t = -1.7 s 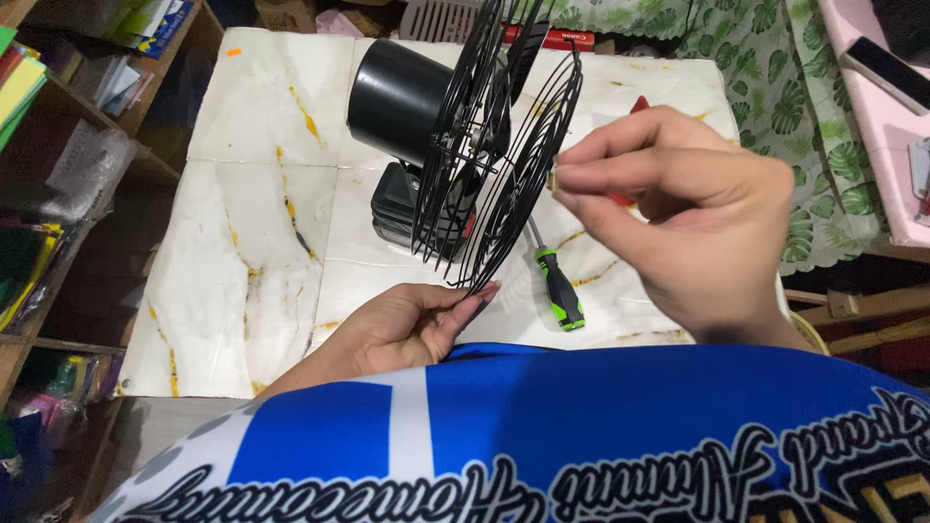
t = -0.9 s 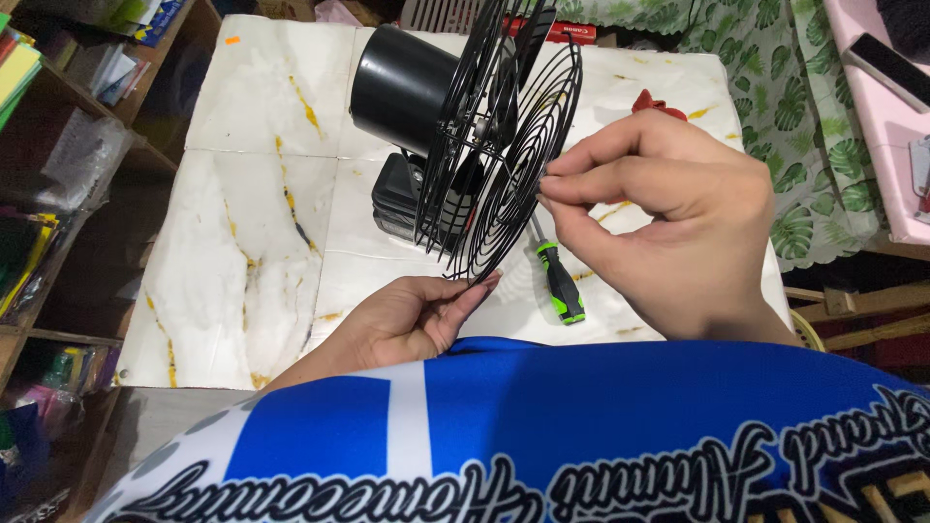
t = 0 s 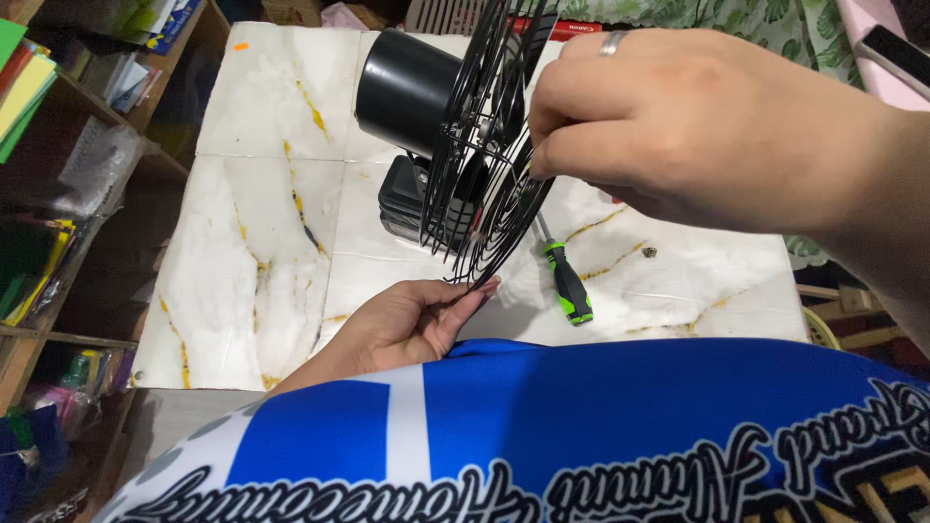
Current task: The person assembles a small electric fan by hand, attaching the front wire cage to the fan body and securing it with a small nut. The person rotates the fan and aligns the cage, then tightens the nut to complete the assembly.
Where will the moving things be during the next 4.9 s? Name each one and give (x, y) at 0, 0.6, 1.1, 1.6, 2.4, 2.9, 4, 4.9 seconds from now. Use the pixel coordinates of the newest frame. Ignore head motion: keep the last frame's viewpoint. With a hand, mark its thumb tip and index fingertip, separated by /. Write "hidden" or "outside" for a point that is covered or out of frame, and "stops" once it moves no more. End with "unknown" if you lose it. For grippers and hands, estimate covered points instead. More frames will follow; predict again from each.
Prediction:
front wire fan cage: (511, 174) (554, 182) (557, 190) (563, 187) (557, 165) (549, 144) (576, 107) (569, 87)
left hand: (461, 283)/(480, 282) (462, 301)/(473, 307) (465, 293)/(483, 294) (462, 284)/(489, 287) (459, 282)/(474, 278) (459, 293)/(468, 284) (600, 137)/outside (590, 112)/(581, 20)
right hand: (587, 175)/(553, 159) (595, 151)/(594, 143) (608, 150)/(564, 156) (610, 142)/(523, 139) (592, 102)/(505, 144) (576, 97)/(514, 141) (543, 157)/(502, 167) (553, 144)/(514, 161)

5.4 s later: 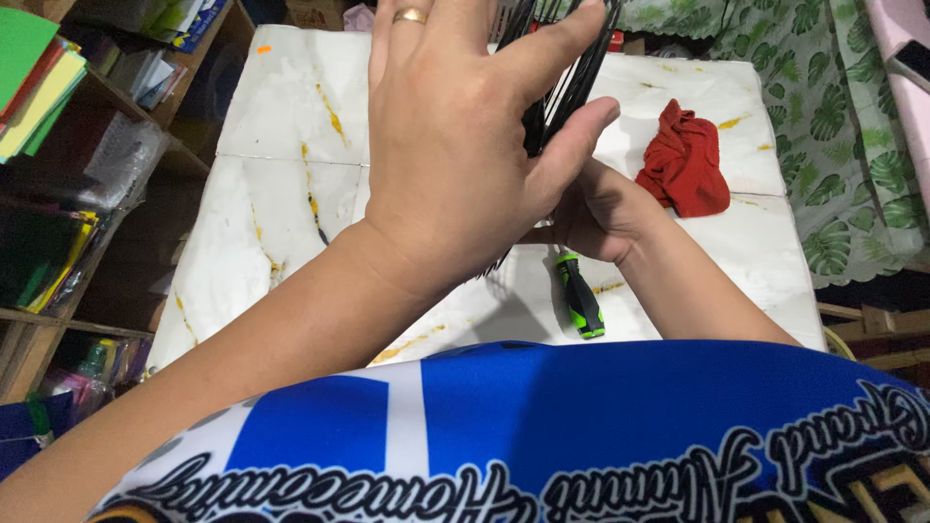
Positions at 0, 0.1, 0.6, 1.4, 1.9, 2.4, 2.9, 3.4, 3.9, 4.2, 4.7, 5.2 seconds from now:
front wire fan cage: (573, 87) (571, 84) (569, 92) (583, 96) (591, 99) (581, 127) (584, 154) (574, 132) (575, 125) (547, 145) (451, 111) (322, 210)
black electric fan body: (532, 131) (532, 131) (532, 131) (532, 131) (532, 131) (532, 131) (532, 131) (532, 131) (532, 131) (482, 151) (452, 164) (377, 232)
left hand: (590, 113)/(582, 20) (587, 110)/(584, 16) (596, 112)/(595, 1) (624, 149)/(659, 6) (605, 121)/(616, 22) (596, 140)/(615, 33) (594, 170)/(614, 89) (591, 157)/(615, 41) (595, 204)/(563, 28) (519, 257)/(479, 118) (436, 145)/(417, 93) (176, 219)/(216, 195)
right hand: (551, 138)/(511, 154) (552, 135)/(514, 149) (553, 137)/(518, 153) (571, 135)/(509, 148) (569, 147)/(533, 156) (567, 136)/(533, 154) (569, 146)/(524, 134) (559, 145)/(520, 139) (558, 144)/(526, 128) (583, 141)/(548, 130) (499, 67)/(511, 55) (390, 167)/(390, 133)

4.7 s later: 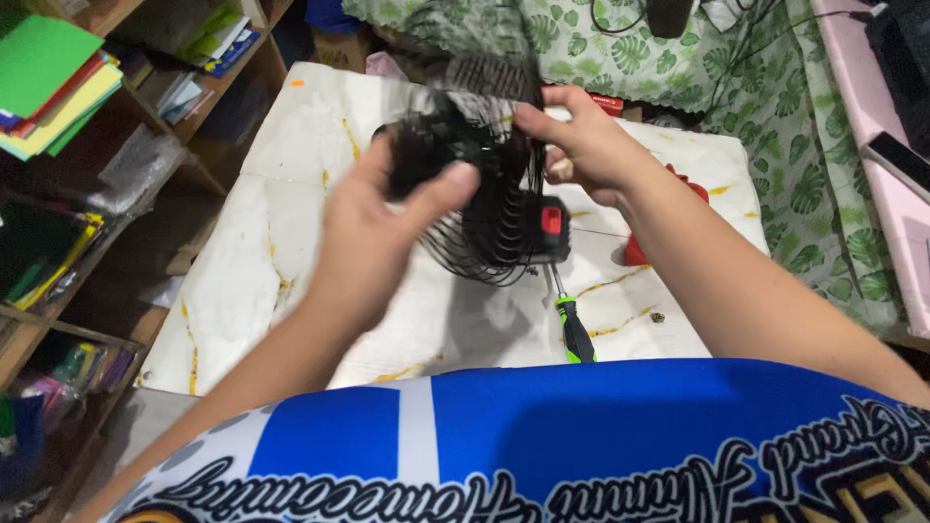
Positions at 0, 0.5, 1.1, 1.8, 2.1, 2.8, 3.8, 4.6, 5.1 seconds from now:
front wire fan cage: (477, 145) (345, 225) (354, 239) (350, 236) (357, 241) (356, 239) (348, 239) (352, 242) (360, 251)
black electric fan body: (472, 192) (386, 250) (383, 252) (372, 250) (378, 253) (378, 250) (373, 249) (376, 252) (381, 256)
left hand: (467, 172)/(451, 127) (212, 222)/(248, 203) (257, 246)/(246, 229) (262, 251)/(231, 233) (274, 265)/(242, 249) (258, 267)/(243, 252) (251, 273)/(233, 253) (253, 269)/(239, 254) (260, 278)/(252, 272)
right hand: (521, 111)/(530, 101) (411, 191)/(413, 161) (437, 193)/(436, 193) (420, 205)/(433, 194) (418, 204)/(431, 187) (419, 198)/(428, 181) (410, 198)/(417, 168) (413, 199)/(416, 174) (420, 205)/(430, 185)

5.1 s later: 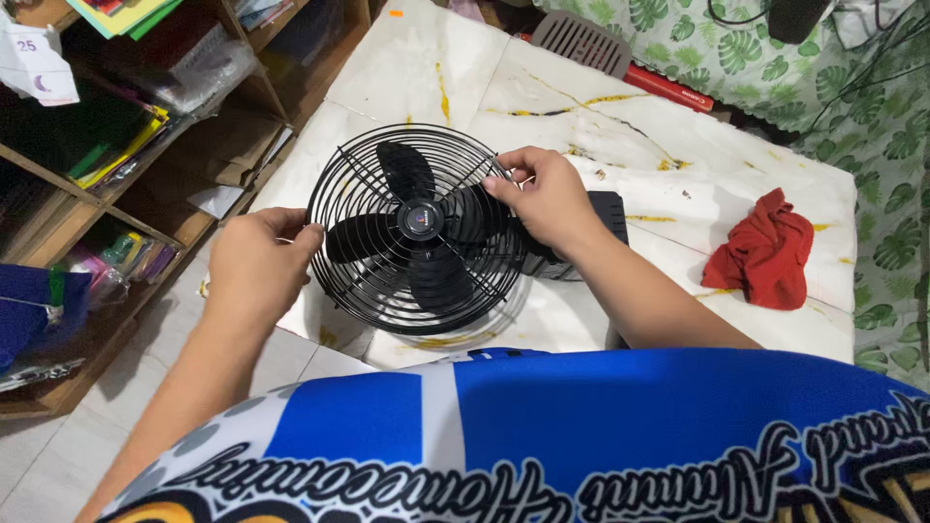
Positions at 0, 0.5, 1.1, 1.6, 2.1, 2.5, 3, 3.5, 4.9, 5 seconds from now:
front wire fan cage: (418, 224) (426, 221) (413, 213) (415, 209) (416, 215) (415, 220) (415, 231) (418, 244) (393, 228) (392, 227)
black electric fan body: (449, 238) (447, 240) (444, 237) (445, 231) (447, 237) (445, 240) (446, 244) (449, 253) (431, 236) (430, 235)
left hand: (315, 233)/(305, 223) (307, 215)/(310, 217) (297, 203)/(298, 204) (300, 194)/(300, 197) (302, 195)/(301, 195) (302, 201)/(302, 196) (324, 223)/(305, 209) (424, 155)/(409, 129) (468, 159)/(469, 142) (468, 160)/(481, 140)
right hand: (490, 188)/(503, 168) (495, 165)/(505, 146) (478, 155)/(491, 141) (483, 159)/(493, 144) (483, 165)/(496, 154) (486, 177)/(516, 184) (494, 183)/(511, 196) (498, 197)/(515, 207) (483, 194)/(503, 201) (480, 193)/(503, 200)

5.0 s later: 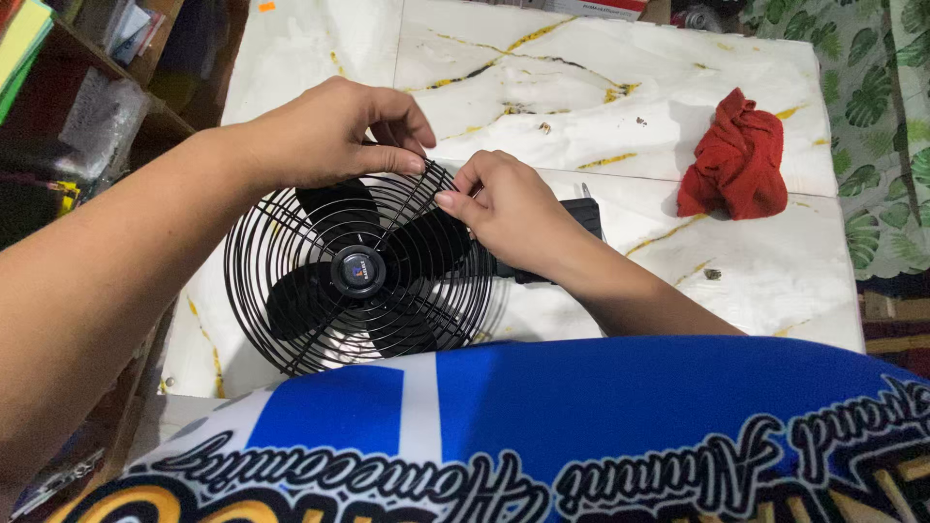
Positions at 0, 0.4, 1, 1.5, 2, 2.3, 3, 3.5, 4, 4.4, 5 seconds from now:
front wire fan cage: (357, 269) (356, 263) (355, 266) (360, 278) (360, 275) (356, 272) (365, 222) (376, 223) (374, 198) (371, 220) (374, 192)
black electric fan body: (401, 263) (400, 260) (400, 263) (405, 270) (404, 266) (403, 268) (411, 242) (419, 245) (426, 233) (427, 247) (434, 251)
left hand: (415, 172)/(422, 144) (413, 169)/(418, 155) (418, 173)/(421, 156) (427, 185)/(427, 168) (427, 187)/(421, 161) (423, 186)/(424, 165) (226, 159)/(203, 135) (308, 230)/(260, 200) (294, 192)/(236, 166) (292, 218)/(249, 190) (287, 194)/(232, 152)
right hand: (440, 202)/(466, 199) (440, 196)/(464, 193) (441, 201)/(466, 200) (446, 212)/(473, 211) (446, 211)/(470, 210) (489, 176)/(494, 184) (477, 214)/(474, 174) (478, 241)/(484, 163) (472, 176)/(494, 184) (467, 200)/(502, 208) (494, 184)/(535, 205)

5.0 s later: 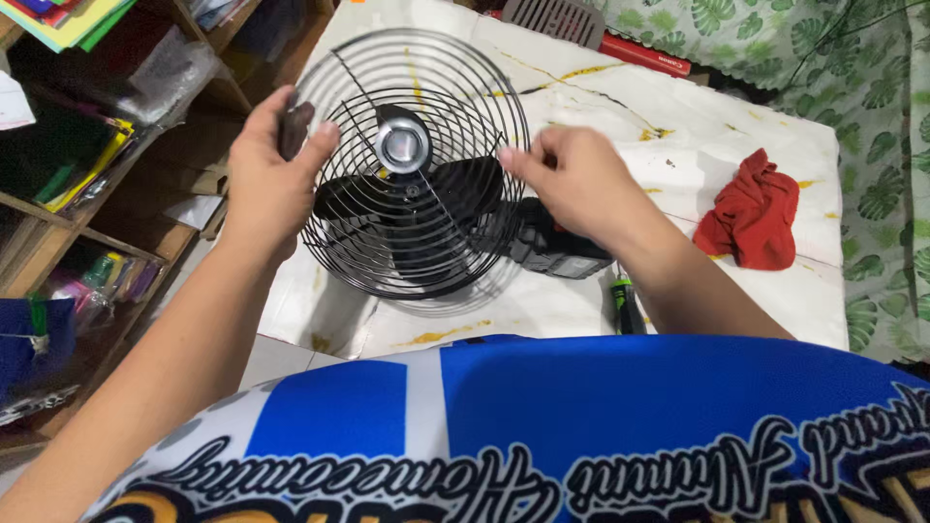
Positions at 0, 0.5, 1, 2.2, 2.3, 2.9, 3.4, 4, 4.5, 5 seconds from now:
front wire fan cage: (404, 147) (414, 182) (409, 181) (402, 193) (403, 191) (402, 187) (409, 177) (409, 180) (418, 188) (421, 174)
left hand: (329, 131)/(290, 89) (365, 157)/(316, 108) (342, 155)/(329, 158) (338, 170)/(318, 162) (338, 170)/(312, 161) (342, 170)/(307, 149) (345, 162)/(325, 152) (349, 165)/(326, 140) (359, 177)/(334, 142) (441, 311)/(441, 277)
right hand: (510, 161)/(543, 190) (505, 184)/(516, 225) (512, 189)/(498, 187) (485, 242)/(502, 257) (491, 241)/(501, 256) (514, 264)/(514, 248) (499, 237)/(494, 251) (493, 256)/(492, 258) (503, 262)/(496, 258) (501, 244)/(504, 242)

